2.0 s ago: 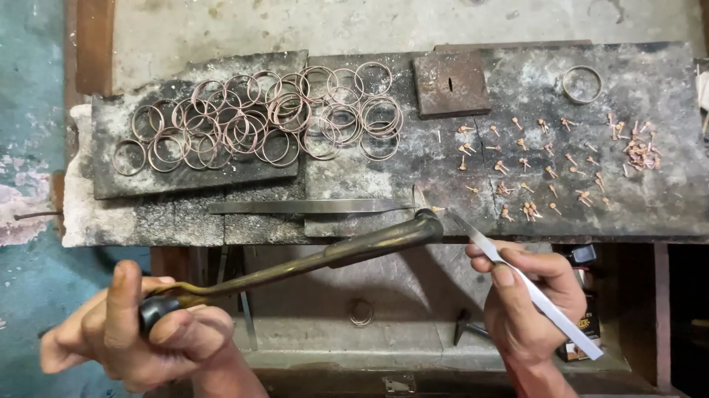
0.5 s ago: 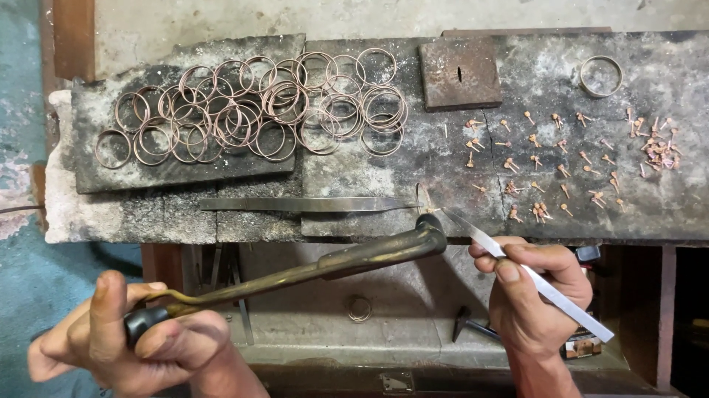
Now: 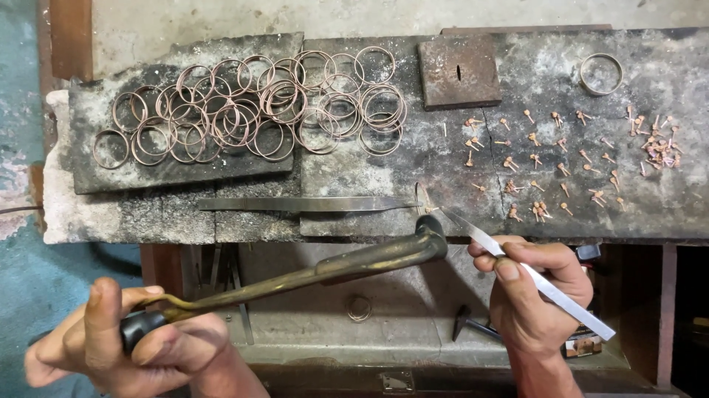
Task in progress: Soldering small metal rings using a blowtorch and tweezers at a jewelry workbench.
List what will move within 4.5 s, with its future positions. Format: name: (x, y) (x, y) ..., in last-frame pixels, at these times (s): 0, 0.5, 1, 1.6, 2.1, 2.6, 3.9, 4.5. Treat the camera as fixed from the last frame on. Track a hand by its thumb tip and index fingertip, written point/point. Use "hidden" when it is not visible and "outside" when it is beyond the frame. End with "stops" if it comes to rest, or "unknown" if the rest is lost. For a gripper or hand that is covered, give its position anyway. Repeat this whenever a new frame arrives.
brass blowtorch: (282, 283) (285, 284) (286, 284) (285, 287) (286, 292) (288, 294) (290, 292) (244, 261)
left hand: (147, 345)/(104, 283) (147, 347)/(106, 284) (147, 348)/(106, 283) (147, 353)/(104, 287) (164, 346)/(123, 301) (161, 349)/(130, 302) (167, 350)/(114, 301) (123, 343)/(71, 288)

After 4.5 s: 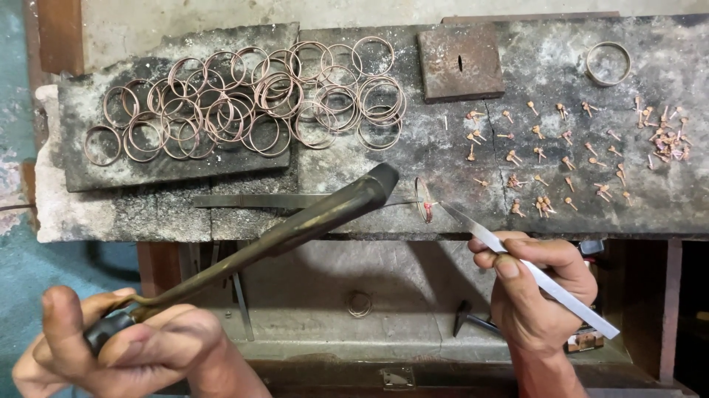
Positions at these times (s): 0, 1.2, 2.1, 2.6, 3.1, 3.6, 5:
brass blowtorch: (238, 260) (219, 240) (209, 238) (207, 235) (207, 233) (207, 233) (395, 101)
silver steel tweezers: (530, 269) (533, 263) (580, 67) (525, 115) (520, 105) (542, 114) (523, 253)
thin copper ring: (424, 199) (426, 197) outside stops
thin copper ring: hidden hidden hidden (369, 101) (369, 101) (381, 92) (433, 188)
left hand: (113, 346)/(59, 290) (88, 327)/(62, 268) (84, 318)/(69, 260) (83, 316)/(74, 257) (85, 314)/(73, 255) (86, 315)/(76, 256) (340, 210)/(311, 192)
right hand: (506, 267)/(516, 251) (495, 239)/(489, 226) (508, 59)/(516, 17) (461, 107)/(469, 87) (452, 98)/(458, 82) (472, 104)/(480, 84) (513, 245)/(517, 231)

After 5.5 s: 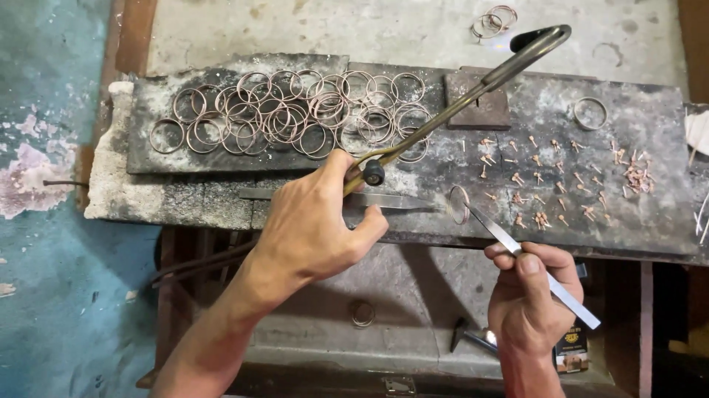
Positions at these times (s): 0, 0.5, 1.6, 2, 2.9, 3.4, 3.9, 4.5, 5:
brass blowtorch: (441, 118) (443, 121) (327, 111) (298, 107) (296, 217) (319, 244) stops
silver steel tweezers: (532, 264) (525, 264) (529, 230) (530, 231) (547, 280) (543, 270) stops
thin copper ring: (459, 205) (445, 208) (448, 201) stops
left hand: (375, 207)/(357, 189) (378, 208)/(362, 189) (287, 220)/(250, 198) (264, 226)/(227, 195) (214, 258)/(159, 230) (218, 281)/(191, 234) (217, 280)/(182, 222) (217, 274)/(183, 220) (217, 274)/(185, 218)
right hand: (526, 258)/(531, 248) (514, 257)/(516, 245) (502, 208)/(518, 199) (504, 210)/(512, 200) (522, 267)/(529, 252) (524, 272)/(534, 257) (521, 271)/(531, 256) stops

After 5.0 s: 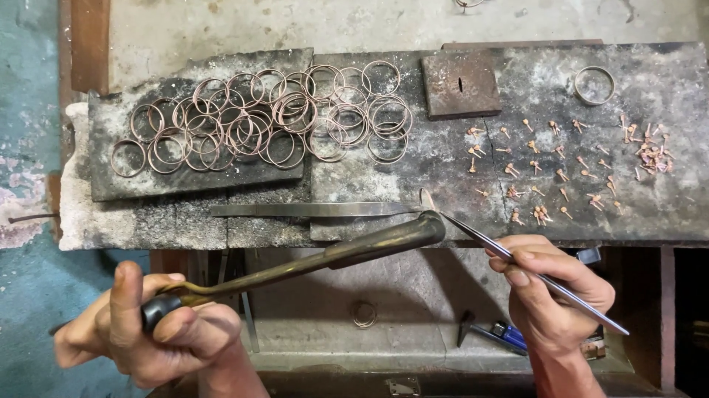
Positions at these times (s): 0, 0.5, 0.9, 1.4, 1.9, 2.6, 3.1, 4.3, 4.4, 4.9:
brass blowtorch: (285, 271) (285, 269) (286, 268) (287, 266) (277, 262) (250, 245) stops
silver steel tweezers: (534, 273) (534, 272) (534, 273) (533, 273) (538, 270) (580, 252) (590, 248) (588, 246) (618, 244) (591, 211)
left hand: (162, 325)/(125, 263) (163, 321)/(129, 262) (163, 321)/(126, 262) (161, 322)/(130, 263) (157, 326)/(113, 270) (135, 312)/(95, 260) (134, 312)/(97, 256) (129, 312)/(96, 258) stops
right hand: (511, 276)/(523, 260) (511, 276)/(523, 260) (507, 274)/(520, 258) (505, 274)/(519, 258) (518, 272)/(528, 255) (544, 227)/(560, 213) (556, 228)/(571, 216) (538, 241)/(545, 226) (550, 223)/(561, 208) (556, 190)/(563, 176)

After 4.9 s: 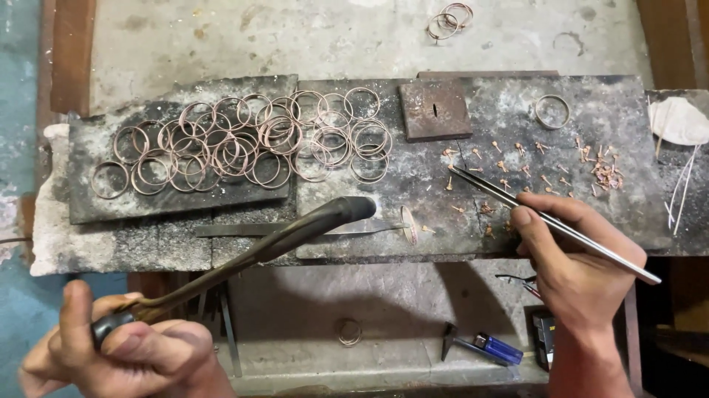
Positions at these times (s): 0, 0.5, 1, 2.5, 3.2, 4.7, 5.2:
brass blowtorch: (230, 265) (240, 269) (246, 277) (262, 287) (275, 287) (270, 290) (267, 290)
silver steel tweezers: (554, 224) (542, 252) (528, 251) (516, 292) (515, 288) (511, 285) (510, 281)
left hand: (109, 339)/(73, 282) (120, 336)/(86, 285) (119, 343)/(82, 288) (137, 349)/(102, 292) (135, 350)/(104, 289) (142, 350)/(93, 295) (143, 346)/(93, 292)
right hand: (522, 206)/(529, 193) (501, 249)/(501, 237) (486, 251)/(486, 236) (511, 292)/(509, 263) (492, 282)/(502, 270) (488, 279)/(497, 267) (494, 278)/(499, 263)

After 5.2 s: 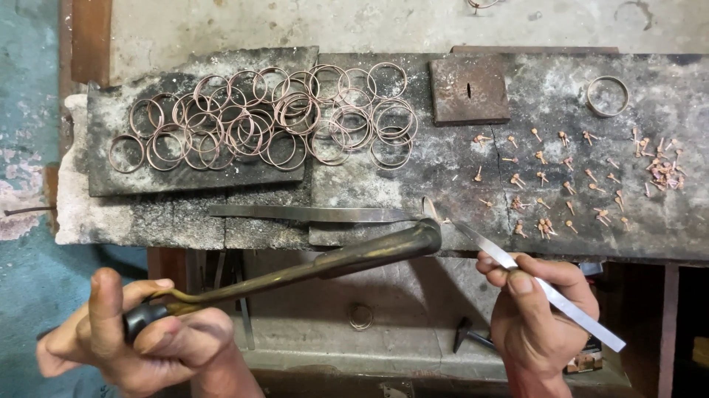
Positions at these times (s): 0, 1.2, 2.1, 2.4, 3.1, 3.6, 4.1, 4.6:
brass blowtorch: (277, 279) (284, 282) (285, 284) (286, 284) (287, 284) (280, 281) (266, 268) (247, 256)
left hand: (149, 331)/(103, 272) (155, 333)/(107, 277) (157, 336)/(108, 281) (158, 336)/(108, 280) (159, 338)/(111, 281) (153, 343)/(99, 284) (140, 339)/(85, 279) (124, 323)/(79, 265)

